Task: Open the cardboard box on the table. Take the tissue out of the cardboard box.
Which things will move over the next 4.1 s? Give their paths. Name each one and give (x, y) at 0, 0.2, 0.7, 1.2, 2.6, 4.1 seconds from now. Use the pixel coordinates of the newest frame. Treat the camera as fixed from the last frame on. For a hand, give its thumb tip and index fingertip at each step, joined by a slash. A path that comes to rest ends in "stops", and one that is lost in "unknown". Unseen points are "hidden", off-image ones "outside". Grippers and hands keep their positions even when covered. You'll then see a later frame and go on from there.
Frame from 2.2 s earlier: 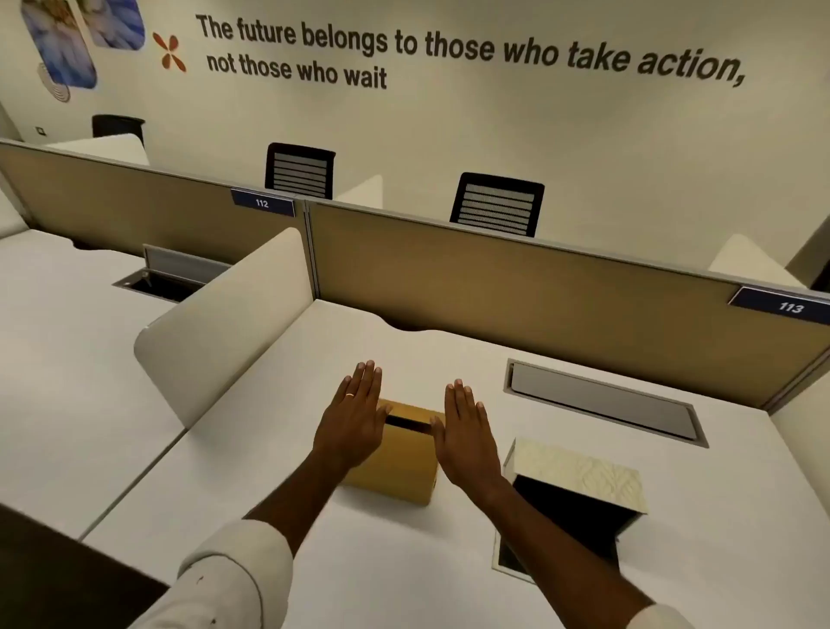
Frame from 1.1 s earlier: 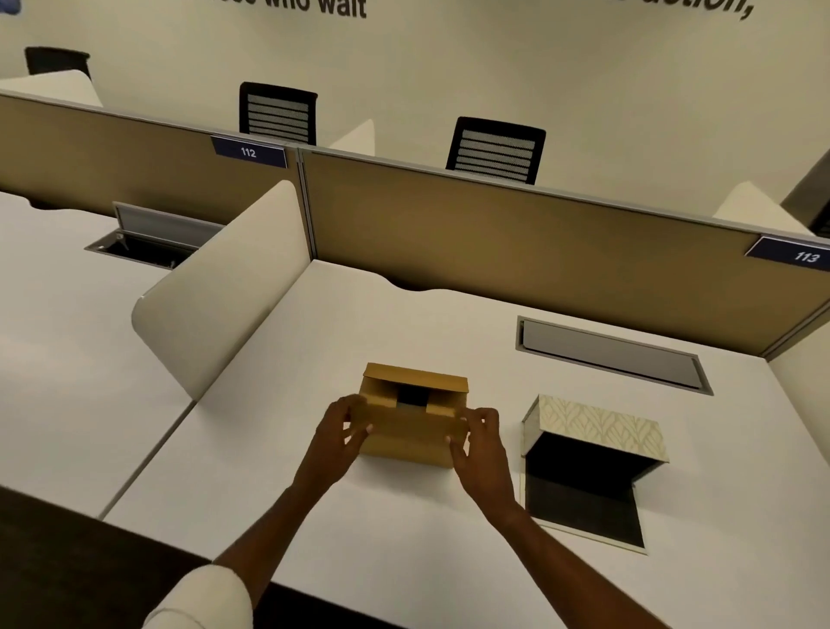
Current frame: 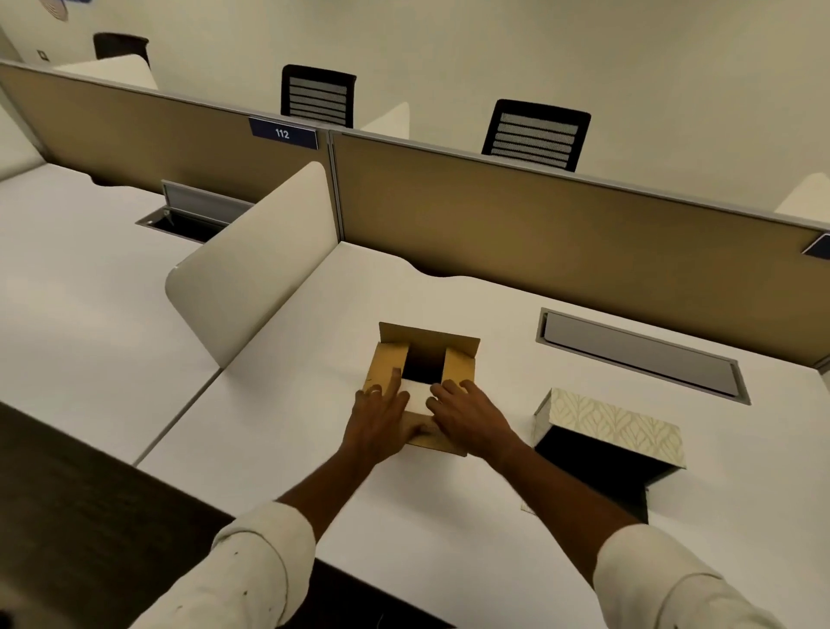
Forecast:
left hand: (425, 425)/(400, 395) (414, 416)/(374, 352) (405, 445)/(382, 368) (388, 422)/(400, 358) (417, 406)/(407, 389) (394, 414)/(413, 376)
right hand: (435, 416)/(436, 404) (464, 405)/(458, 396) (494, 404)/(466, 363) (478, 400)/(466, 330) (408, 392)/(424, 397) (401, 403)/(412, 387)

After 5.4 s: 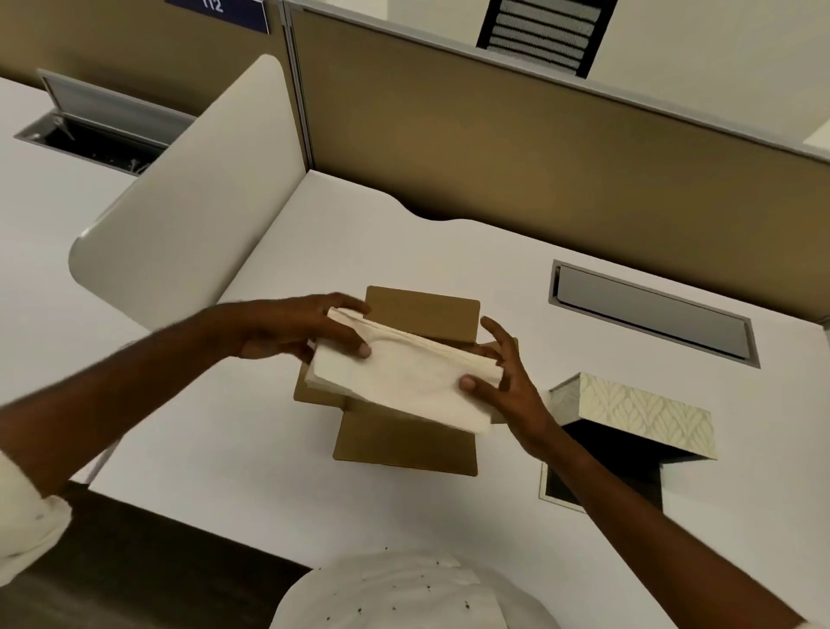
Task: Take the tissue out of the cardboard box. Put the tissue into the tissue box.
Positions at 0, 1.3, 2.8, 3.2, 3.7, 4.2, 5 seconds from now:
stack of white tissues: (407, 372) (652, 512) (613, 471) (616, 472) stops
left hand: (366, 354)/(375, 314) (637, 469)/(618, 478) (588, 437)/(550, 443) (591, 442)/(549, 444) (593, 445)/(552, 444) (608, 452)/(550, 428) (620, 513)/(640, 447)
right hand: (457, 380)/(482, 321) (697, 504)/(671, 497) (679, 499)/(673, 483) (676, 492)/(678, 483) (673, 501)/(667, 487) stops

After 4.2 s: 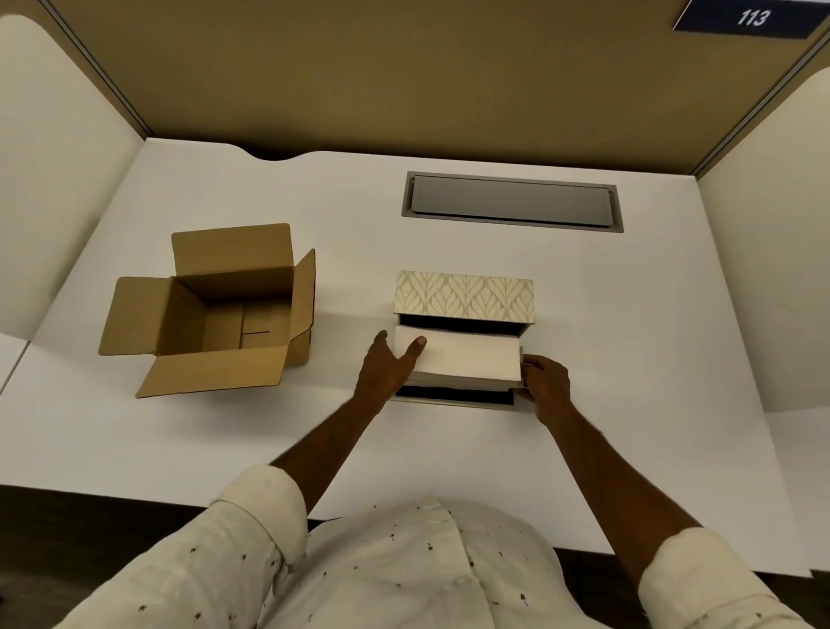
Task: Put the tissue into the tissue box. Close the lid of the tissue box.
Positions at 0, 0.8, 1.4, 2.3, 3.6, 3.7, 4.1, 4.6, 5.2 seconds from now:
stack of white tissues: (458, 358) (459, 358) (460, 358) (454, 354) (440, 365) (443, 360) (451, 367) (453, 370) (452, 361)
single white tissue sheet: hidden hidden (519, 367) (521, 371) (512, 364) (483, 368) (451, 358) stops
left hand: (422, 337)/(385, 331) (459, 394)/(474, 329) (462, 392)/(473, 333) (454, 386)/(467, 328) (430, 374)/(428, 340) (395, 363)/(389, 338) (394, 347)/(382, 339) (391, 345)/(380, 337) (410, 367)/(386, 344)
right hand: (518, 369)/(520, 360) (515, 368)/(515, 361) (516, 370)/(514, 363) (533, 376)/(537, 368) (571, 382)/(571, 371) (542, 376)/(542, 367) (502, 357)/(510, 354) (512, 348)/(518, 346) (505, 356)/(517, 359)

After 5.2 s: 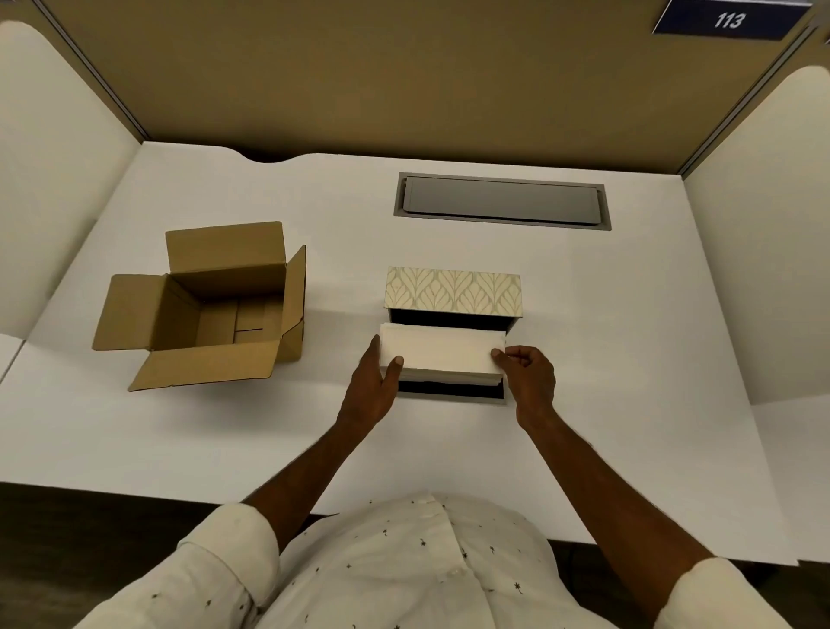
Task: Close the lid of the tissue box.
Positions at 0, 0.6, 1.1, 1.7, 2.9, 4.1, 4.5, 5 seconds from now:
cream patterned tissue box: (454, 307) (454, 307) (454, 307) (454, 307) (454, 307) (447, 311) (445, 312) (443, 320)
left hand: (400, 360)/(377, 339) (381, 323)/(376, 345) (384, 325)/(378, 347) (386, 327)/(380, 346) (446, 404)/(438, 357) (445, 384)/(449, 353) (430, 384)/(455, 356) (427, 386)/(446, 368)
right hand: (494, 349)/(506, 353) (482, 345)/(486, 349) (490, 348)/(494, 353) (493, 345)/(496, 352) (524, 294)/(538, 284) (467, 313)/(479, 279) (467, 313)/(478, 280) (470, 328)/(479, 294)

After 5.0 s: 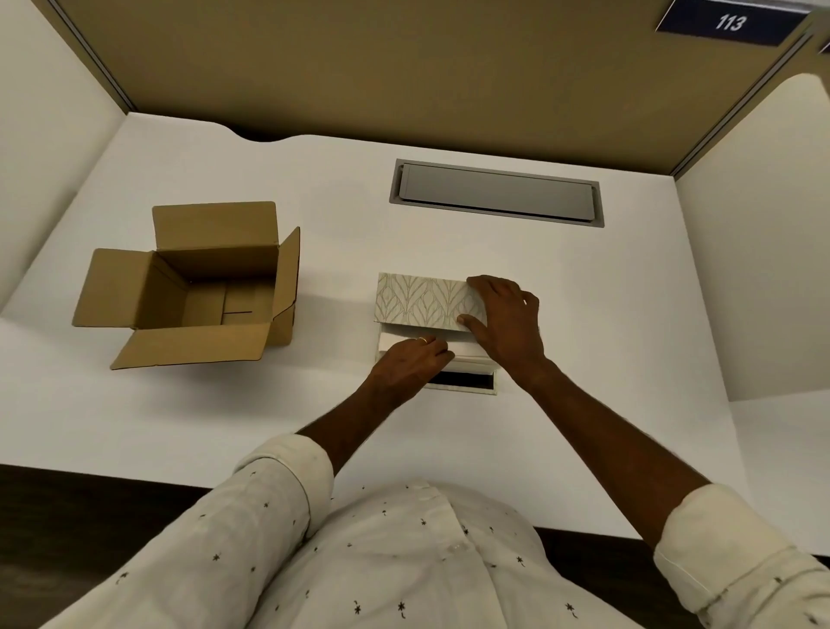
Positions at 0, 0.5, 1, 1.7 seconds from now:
cream patterned tissue box: (437, 309) (438, 319) (444, 332) (442, 342)
left hand: (419, 374)/(439, 357) (418, 373)/(434, 364) (411, 359)/(436, 320) (391, 382)/(418, 355)
right hand: (464, 317)/(475, 283) (476, 342)/(475, 296) (477, 371)/(475, 333) (487, 387)/(473, 365)

